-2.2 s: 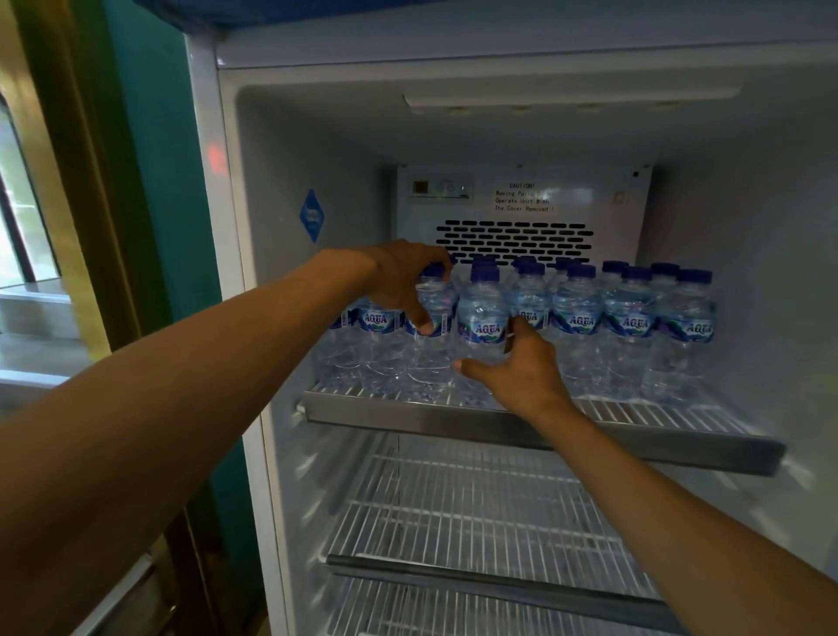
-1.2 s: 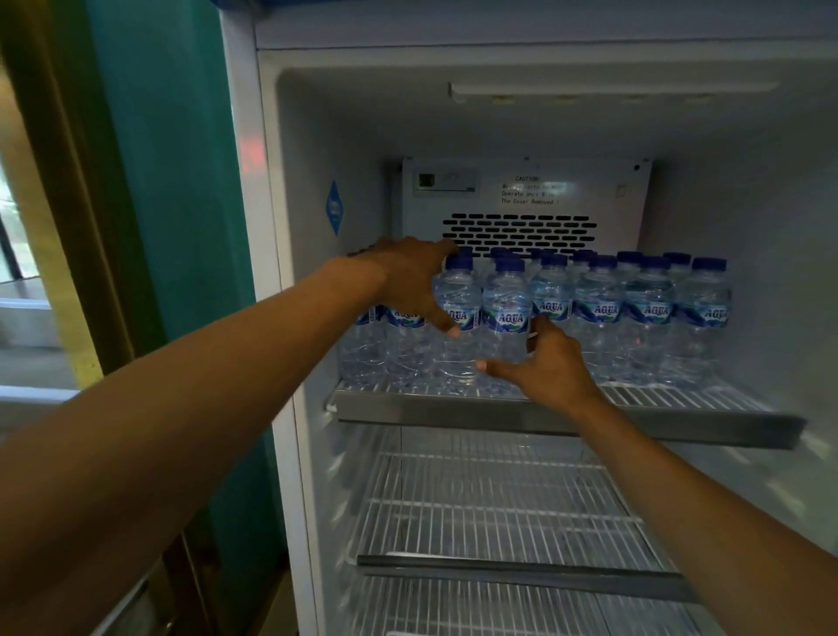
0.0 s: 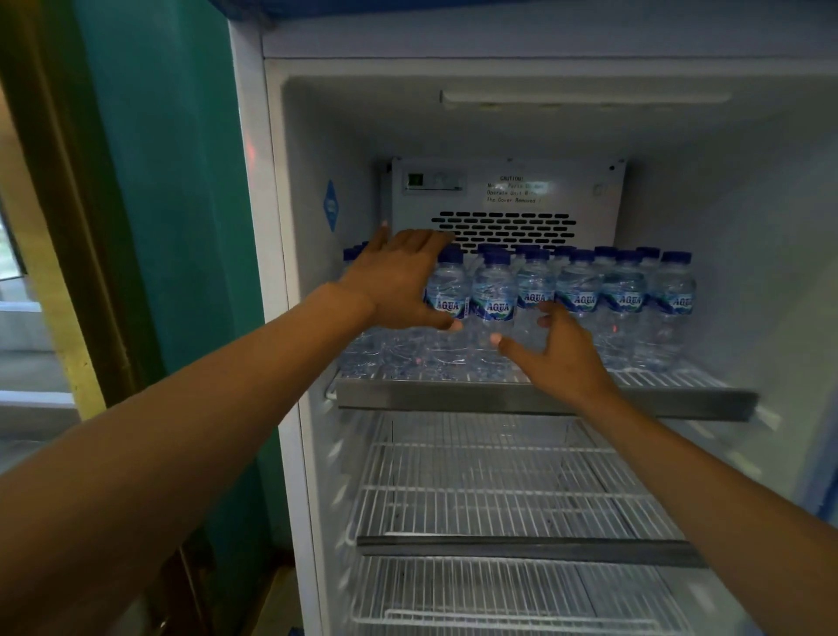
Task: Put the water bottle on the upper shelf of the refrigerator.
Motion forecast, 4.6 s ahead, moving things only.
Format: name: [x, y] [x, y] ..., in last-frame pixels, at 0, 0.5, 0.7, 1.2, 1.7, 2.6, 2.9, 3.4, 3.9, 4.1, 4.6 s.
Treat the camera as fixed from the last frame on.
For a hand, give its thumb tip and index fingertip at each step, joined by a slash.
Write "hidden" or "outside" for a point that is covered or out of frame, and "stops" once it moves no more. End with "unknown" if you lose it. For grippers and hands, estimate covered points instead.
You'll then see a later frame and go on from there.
small Aqua water bottle with blue cap: hidden hidden hidden outside outside outside hidden hidden outside outside [657, 343]
left hand: [459, 322]/[452, 229] [467, 508]/[416, 384] outside unknown
right hand: [492, 338]/[536, 302] [574, 457]/[577, 374] outside/[535, 634] unknown

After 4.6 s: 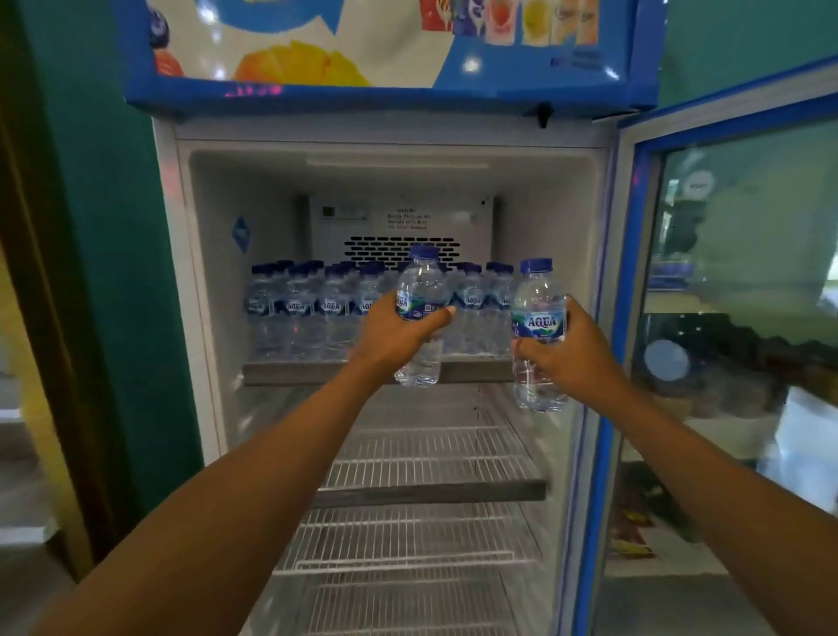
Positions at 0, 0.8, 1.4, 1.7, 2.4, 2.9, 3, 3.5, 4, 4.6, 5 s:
small Aqua water bottle with blue cap: [538, 334] [476, 315] [476, 316] [476, 315] [476, 315] [475, 315] [476, 315] [452, 312] [450, 313] [438, 311] [438, 311]
left hand: [452, 310]/[435, 298] [455, 311]/[424, 292] [437, 275]/[434, 275] [423, 276]/[419, 276] [408, 318]/[419, 282] [406, 319]/[421, 263] [419, 317]/[422, 254] [398, 395]/[390, 352] stops
right hand: [511, 342]/[530, 309] [457, 323]/[466, 298] [457, 326]/[469, 298] [458, 326]/[469, 299] [457, 324]/[470, 298] [457, 323]/[470, 298] [457, 323]/[471, 298] [437, 323]/[447, 297] [435, 333]/[454, 306] [427, 331]/[444, 299] [426, 331]/[444, 301]

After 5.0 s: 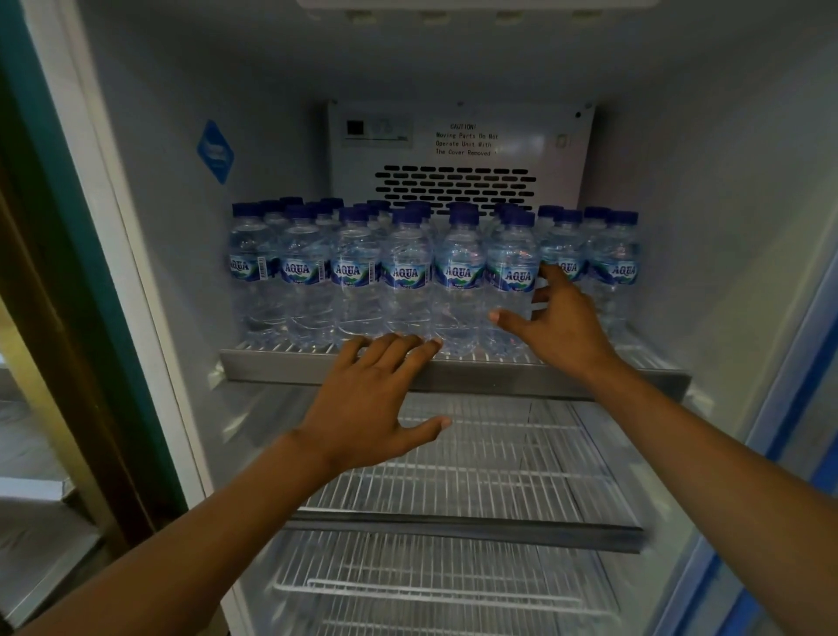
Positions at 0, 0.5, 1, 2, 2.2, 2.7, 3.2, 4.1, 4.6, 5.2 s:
small Aqua water bottle with blue cap: hidden hidden outside outside outside outside outside [637, 349] [600, 284] [595, 297]
small Aqua water bottle with blue cap: hidden hidden outside outside outside outside outside [817, 354] [681, 281] [648, 294]
left hand: [447, 416]/[433, 343] [438, 425]/[425, 339] outside outside outside outside outside [707, 340]/[628, 276] [648, 283]/[590, 239] [637, 272]/[578, 201]
right hand: [490, 313]/[520, 266] [520, 375]/[537, 322] outside outside outside outside outside [758, 363]/[802, 311] [638, 278]/[674, 247] [608, 332]/[640, 301]

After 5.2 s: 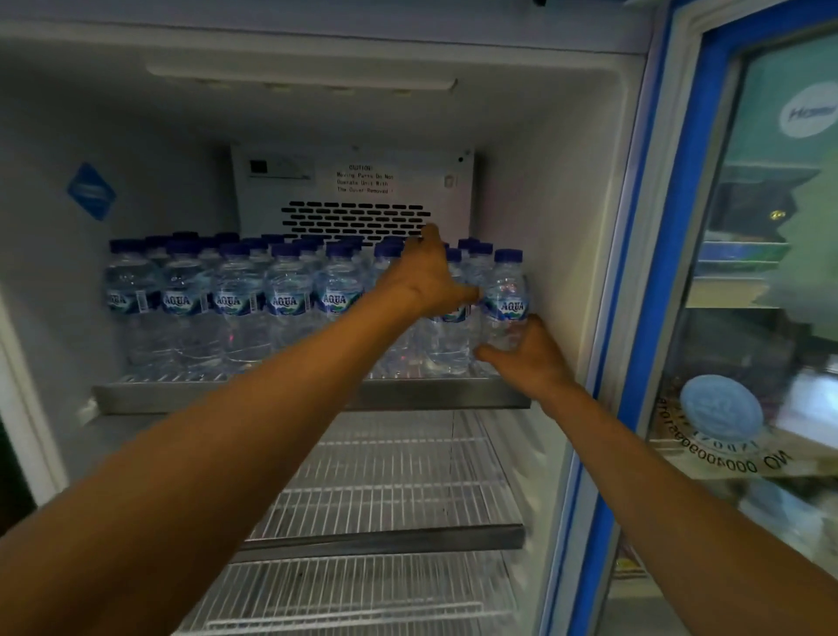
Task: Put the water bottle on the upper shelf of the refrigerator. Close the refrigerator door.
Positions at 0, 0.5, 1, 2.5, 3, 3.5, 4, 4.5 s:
small Aqua water bottle with blue cap: [449, 316] [444, 313] [442, 311] [433, 312] [433, 312] [433, 312] hidden hidden
blue-framed glass refrigerator door: [740, 341] [740, 341] [740, 341] [740, 341] [740, 341] [740, 341] [740, 341] outside
left hand: [481, 294]/[437, 235] [463, 307]/[466, 274] [461, 301]/[466, 271] [420, 310]/[439, 222] [383, 350]/[393, 270] outside unknown
right hand: [470, 347]/[501, 318] [468, 345]/[493, 312] [460, 345]/[488, 311] [462, 348]/[500, 313] [489, 377]/[509, 340] outside unknown

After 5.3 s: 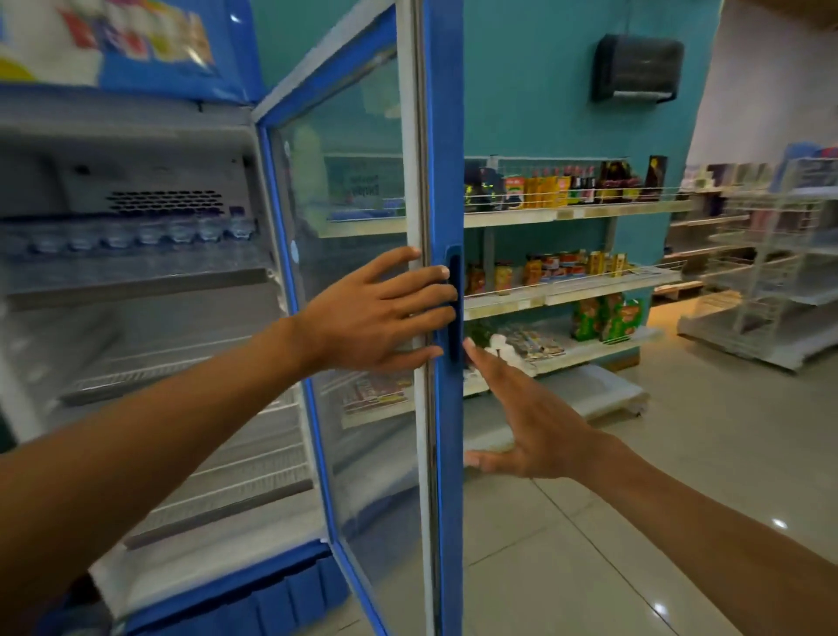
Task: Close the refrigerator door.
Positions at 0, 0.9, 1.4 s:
blue-framed glass refrigerator door: [367, 328] [189, 346] [188, 323]
left hand: [442, 338]/[447, 299] outside outside
right hand: [456, 453]/[466, 337] [47, 393]/[51, 305] [18, 318]/[32, 257]

